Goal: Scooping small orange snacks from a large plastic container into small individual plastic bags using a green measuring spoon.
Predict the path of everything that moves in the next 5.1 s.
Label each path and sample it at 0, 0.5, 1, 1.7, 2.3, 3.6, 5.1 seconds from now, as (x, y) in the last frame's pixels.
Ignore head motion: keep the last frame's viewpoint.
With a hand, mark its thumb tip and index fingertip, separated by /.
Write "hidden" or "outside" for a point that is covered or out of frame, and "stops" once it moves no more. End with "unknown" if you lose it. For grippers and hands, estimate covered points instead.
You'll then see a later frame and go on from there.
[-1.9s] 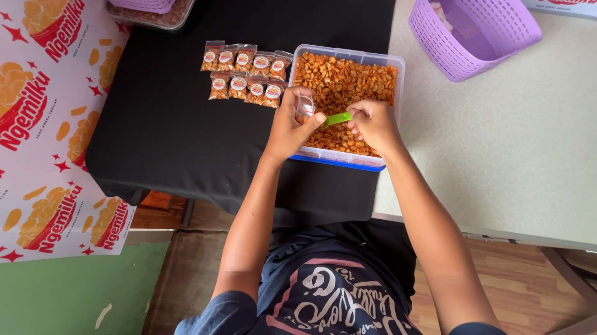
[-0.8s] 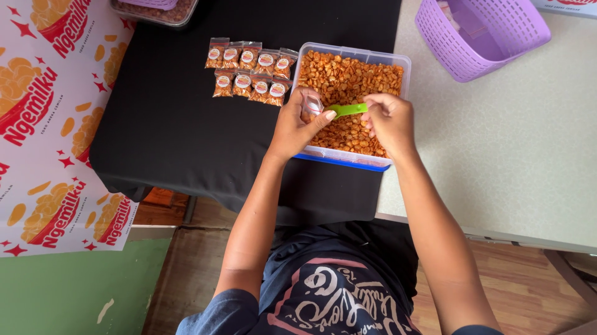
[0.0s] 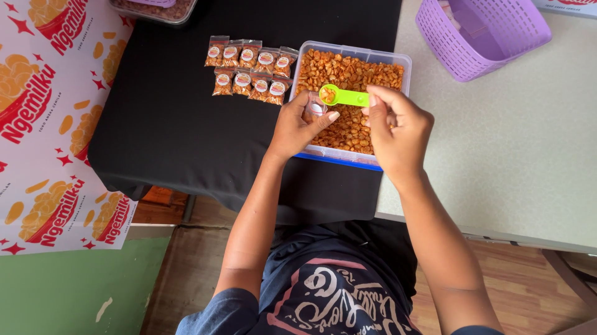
green measuring spoon: (345, 97) (337, 102) (330, 107) (331, 120) (368, 89) (341, 106) (358, 99)
left hand: (335, 118)/(322, 110) (335, 119)/(321, 111) (339, 125)/(324, 109) (340, 131)/(330, 117) (336, 119)/(327, 109) (332, 113)/(324, 104) (333, 121)/(321, 112)
right hand: (375, 98)/(367, 88) (359, 108)/(349, 97) (355, 114)/(343, 110) (355, 114)/(344, 111) (399, 91)/(393, 82) (351, 113)/(349, 115) (375, 114)/(380, 101)

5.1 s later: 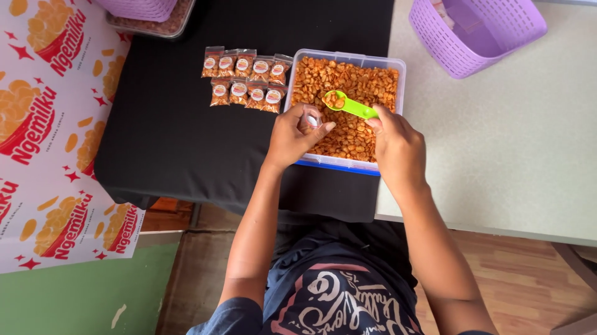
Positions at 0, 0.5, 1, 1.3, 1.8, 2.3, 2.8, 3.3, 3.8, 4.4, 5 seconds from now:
green measuring spoon: (352, 106) (337, 114) (335, 113) (358, 125) (347, 132) stops
right hand: (370, 120)/(374, 107) (360, 126)/(358, 112) (360, 126)/(356, 117) (376, 131)/(374, 121) (342, 241)/(342, 240) (346, 236)/(349, 240) (345, 236)/(353, 245) (359, 222)/(361, 223) (346, 240)/(345, 242) (367, 204)/(363, 200) (327, 200)/(328, 191)

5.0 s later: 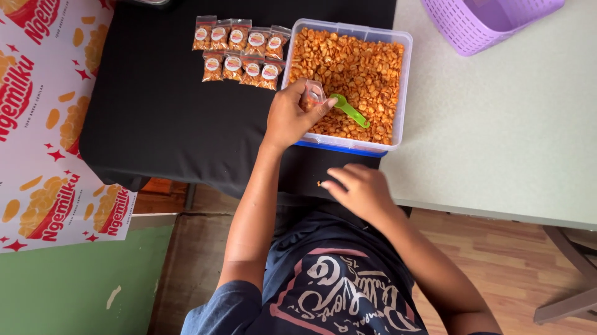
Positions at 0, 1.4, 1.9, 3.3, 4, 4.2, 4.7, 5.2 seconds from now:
green measuring spoon: (350, 110) (350, 111) (341, 110) (338, 103) (355, 79) (351, 78) (344, 83) (340, 83)
left hand: (334, 104)/(318, 99) (332, 106)/(316, 104) (327, 98)/(310, 87) (323, 94)/(314, 84) (327, 98)/(313, 90) (328, 100)/(316, 91) (331, 103)/(316, 91) (331, 103)/(315, 92)
right hand: (327, 181)/(328, 172) (367, 116)/(372, 112) (360, 121)/(363, 121) (352, 99)/(347, 97) (382, 79)/(376, 75) (380, 77)/(376, 74) (370, 79)/(365, 79) (365, 79)/(357, 78)

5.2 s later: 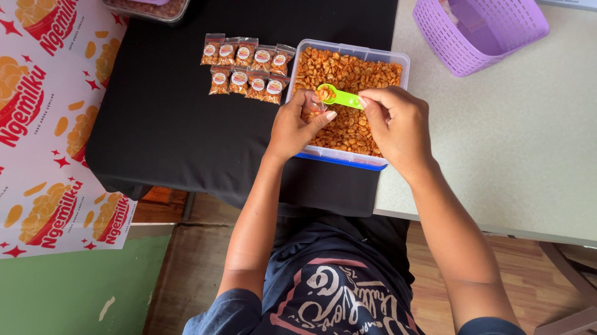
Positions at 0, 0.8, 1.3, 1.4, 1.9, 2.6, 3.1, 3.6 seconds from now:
green measuring spoon: (342, 98) (333, 101) (340, 93) (348, 88) (348, 103) (345, 114) (344, 118) (339, 126)
right hand: (366, 95)/(359, 94) (358, 107)/(349, 107) (371, 103)/(355, 103) (376, 99)/(365, 97) (366, 108)/(362, 104) (365, 114)/(359, 110) (359, 121)/(354, 117) (357, 123)/(350, 120)

